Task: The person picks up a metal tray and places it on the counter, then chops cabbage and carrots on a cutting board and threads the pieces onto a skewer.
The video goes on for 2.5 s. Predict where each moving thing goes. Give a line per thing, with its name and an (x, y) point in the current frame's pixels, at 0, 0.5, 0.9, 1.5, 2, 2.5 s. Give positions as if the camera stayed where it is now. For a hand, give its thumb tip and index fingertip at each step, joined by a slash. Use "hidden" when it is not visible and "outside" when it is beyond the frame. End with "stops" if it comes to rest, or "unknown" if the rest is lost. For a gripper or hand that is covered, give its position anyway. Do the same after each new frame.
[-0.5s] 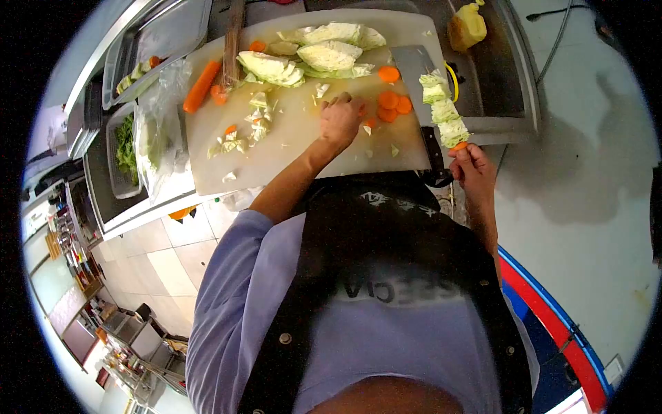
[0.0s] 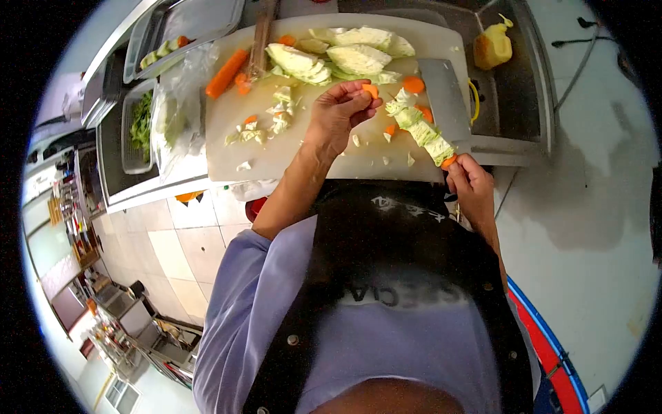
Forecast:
skewer of cabbage and carrot pieces: (422, 131) (404, 129) (403, 132) (402, 134) (374, 127) (359, 98)
small carrot slice: (370, 91) (353, 93) (355, 94) (366, 105) (339, 98) hidden
left hand: (365, 94)/(365, 84) (350, 99)/(344, 90) (353, 103)/(348, 92) (355, 119)/(363, 105) (333, 104)/(343, 90) (307, 96)/(301, 71)
right hand: (451, 163)/(450, 171) (437, 158)/(440, 160) (437, 161)/(438, 166) (436, 159)/(435, 166) (413, 157)/(408, 169) (393, 127)/(390, 137)

